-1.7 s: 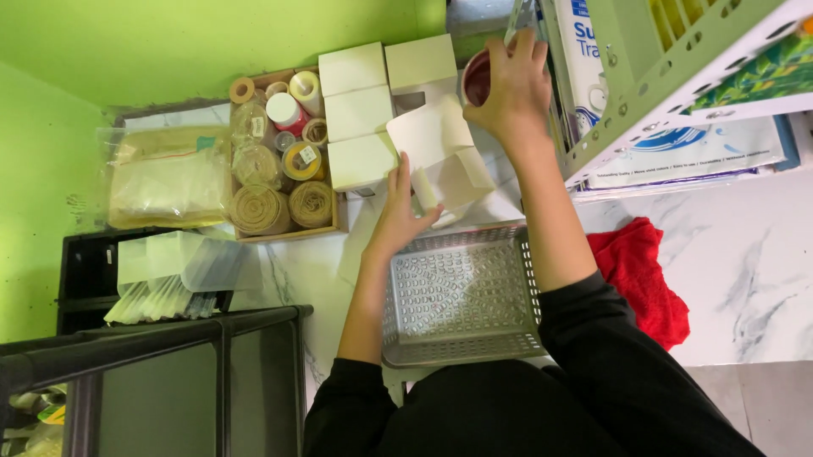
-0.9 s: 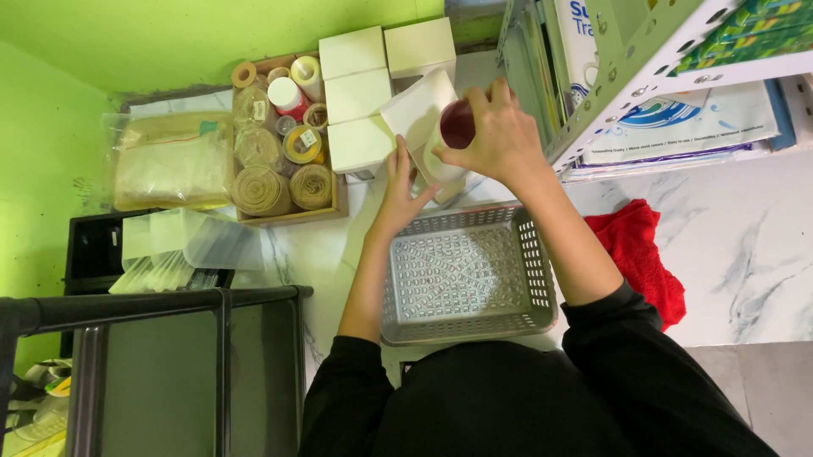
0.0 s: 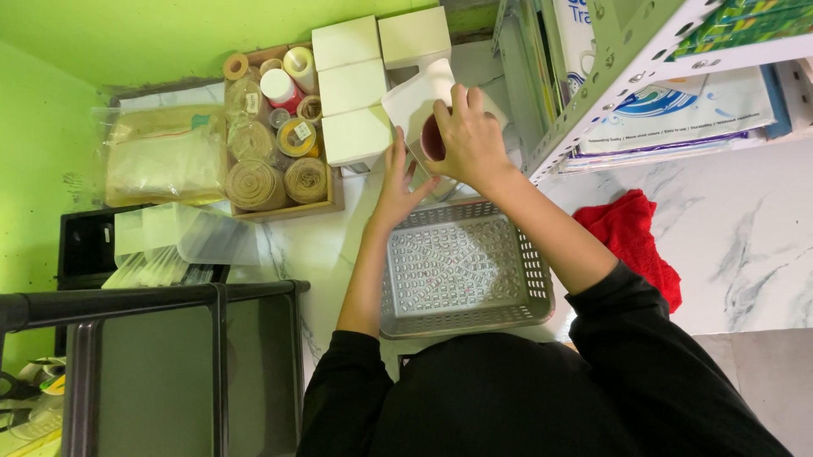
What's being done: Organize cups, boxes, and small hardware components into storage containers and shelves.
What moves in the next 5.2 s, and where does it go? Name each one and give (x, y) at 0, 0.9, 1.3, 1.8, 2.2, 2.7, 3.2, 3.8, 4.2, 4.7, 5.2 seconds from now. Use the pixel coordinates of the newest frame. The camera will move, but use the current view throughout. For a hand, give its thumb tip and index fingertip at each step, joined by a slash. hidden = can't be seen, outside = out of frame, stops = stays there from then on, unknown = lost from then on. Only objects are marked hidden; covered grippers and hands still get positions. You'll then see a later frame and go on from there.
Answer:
white cup with red inside: (438, 140) (444, 150) (454, 150) (465, 158) hidden hidden hidden hidden hidden hidden hidden
white cardboard cup box: (434, 150) (443, 142) (447, 148) (459, 154) stops
left hand: (440, 179)/(396, 126) (443, 184)/(405, 127) (442, 180)/(432, 144) (442, 172)/(427, 157) (457, 191)/(445, 160) (443, 185)/(448, 169) (449, 186)/(448, 173) (436, 177)/(446, 166) (439, 176)/(445, 167) stops
right hand: (433, 159)/(447, 114) (436, 178)/(448, 124) (469, 117)/(477, 87) (479, 141)/(503, 83) (474, 170)/(469, 133) (486, 158)/(479, 137) (490, 159)/(479, 140) (489, 162)/(474, 142) (485, 158)/(486, 151) stops

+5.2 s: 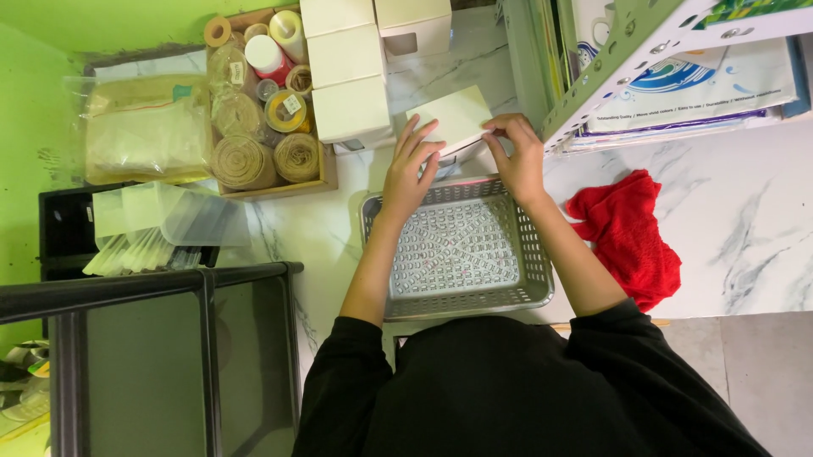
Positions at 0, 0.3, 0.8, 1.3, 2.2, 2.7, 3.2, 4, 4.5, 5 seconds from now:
white cardboard cup box: (451, 127) (453, 128) (450, 130) (451, 130) (450, 130) (452, 129) (451, 132) (450, 129) (444, 96) (421, 49)
left hand: (437, 153)/(441, 149) (434, 156)/(439, 151) (446, 162)/(446, 140) (448, 161)/(452, 135) (449, 161)/(451, 135) (451, 157)/(450, 135) (450, 161)/(455, 146) (436, 157)/(432, 155) (427, 118)/(424, 118) (407, 72)/(408, 55)
right hand: (485, 136)/(488, 127) (493, 135)/(490, 128) (497, 152)/(482, 136) (497, 149)/(485, 134) (463, 158)/(457, 140) (466, 157)/(461, 143) (481, 153)/(479, 147) (455, 158)/(456, 151) (449, 122)/(447, 102) (430, 74)/(426, 55)

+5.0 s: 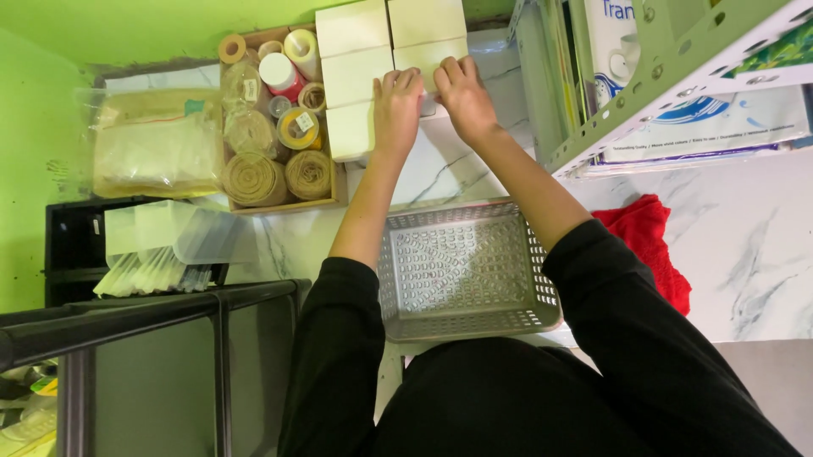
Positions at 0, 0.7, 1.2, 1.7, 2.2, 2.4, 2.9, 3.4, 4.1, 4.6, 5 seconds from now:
gray perforated plastic basket: (466, 272) (466, 272) (463, 269) (458, 272) (437, 310) (417, 364) outside outside outside stops
left hand: (419, 96)/(420, 80) (421, 107)/(417, 95) (396, 226)/(386, 200) (384, 292)/(364, 271) (391, 396)/(374, 383) outside outside outside outside outside (338, 314)/(296, 297)
right hand: (442, 99)/(439, 81) (443, 115)/(435, 88) (484, 224)/(474, 197) (531, 274)/(542, 235) (516, 298)/(506, 251) (485, 341)/(458, 299) outside outside outside (353, 389)/(326, 374) (282, 274)/(256, 257)

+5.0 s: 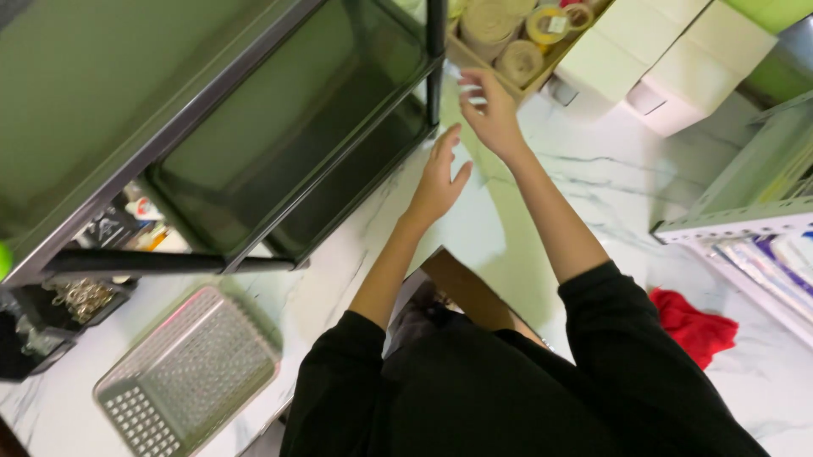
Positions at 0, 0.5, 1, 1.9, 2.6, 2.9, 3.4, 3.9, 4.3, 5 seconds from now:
translucent pen organizer with pens: hidden outside outside outside (741, 129) (700, 110) (676, 114) (668, 119) (671, 113) (668, 108)
left hand: (470, 166)/(459, 125) (468, 57)/(424, 46) (475, 49)/(423, 23) (614, 76)/(618, 21) (668, 178)/(703, 151) (641, 166)/(670, 141) (644, 219)/(687, 189) (597, 174)/(616, 174) (615, 148)/(640, 92) (608, 150)/(629, 95)
right hand: (463, 102)/(465, 71) (406, 17)/outside outside outside (758, 156)/(788, 153) (729, 135)/(751, 128) (737, 119)/(758, 97) (733, 117)/(750, 104) (733, 132)/(730, 118) (718, 145)/(705, 124)

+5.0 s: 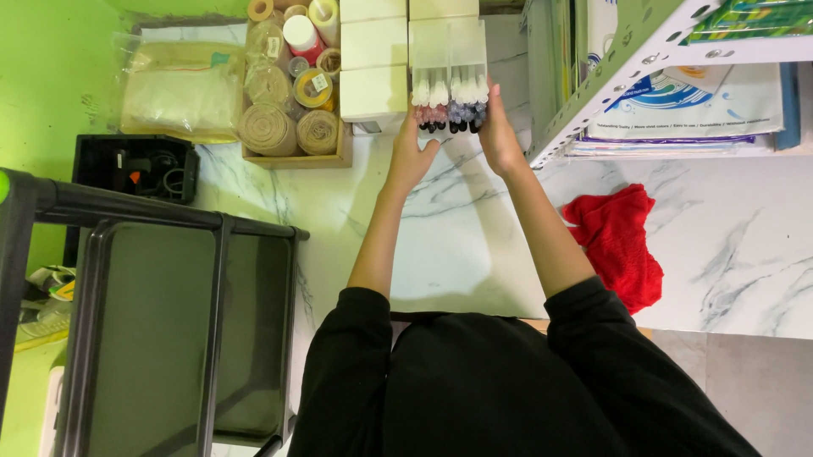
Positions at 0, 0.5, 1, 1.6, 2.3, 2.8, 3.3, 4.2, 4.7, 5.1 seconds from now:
black tiered plastic shelf rack: (155, 336) (155, 336) (155, 336) (178, 324) (311, 215) (353, 155) (390, 201) stops
left hand: (434, 141)/(410, 94) (407, 206)/(384, 170) (314, 343)/(299, 330) (287, 408)/(291, 396) (310, 326)/(307, 318) (320, 269)/(308, 266) (330, 266)/(306, 255) (330, 324)/(315, 302) outside/(265, 446) outside
right hand: (496, 88)/(480, 71) (460, 186)/(458, 163) (327, 266)/(311, 246) (303, 243)/(299, 225) (435, 249)/(439, 227) (463, 259)/(481, 246) (454, 285)/(481, 256) (399, 336)/(400, 303) (307, 444)/(286, 426) outside

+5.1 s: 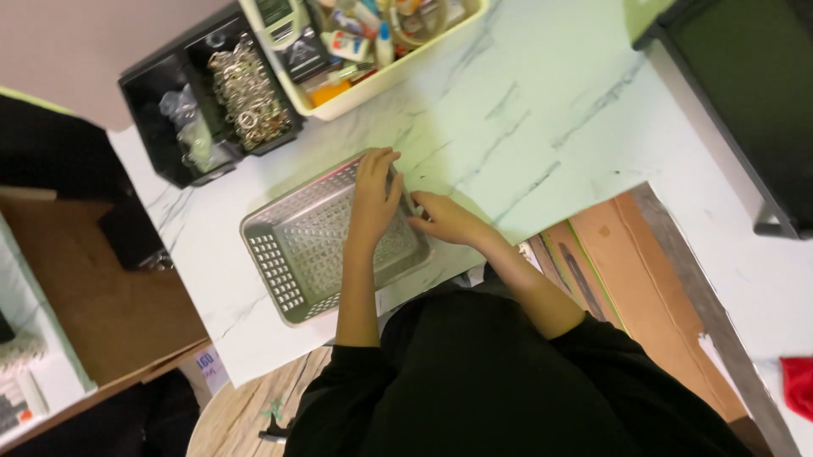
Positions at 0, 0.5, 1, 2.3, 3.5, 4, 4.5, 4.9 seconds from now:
red cloth: (799, 386) (799, 386) (799, 386) (654, 233) (429, 130) (447, 132) (509, 46) (514, 54)
left hand: (399, 176)/(395, 154) (420, 172)/(417, 149) (617, 216)/(637, 185) (705, 255)/(700, 238) (337, 106)/(352, 84) (414, 135)/(390, 111) (519, 93)/(483, 39) (530, 76)/(503, 33)
right hand: (410, 220)/(413, 202) (414, 195)/(408, 174) (632, 214)/(632, 190) (793, 244)/(783, 233) (412, 125)/(393, 112) (462, 139)/(429, 92) (541, 22)/outside (532, 65)/(526, 2)

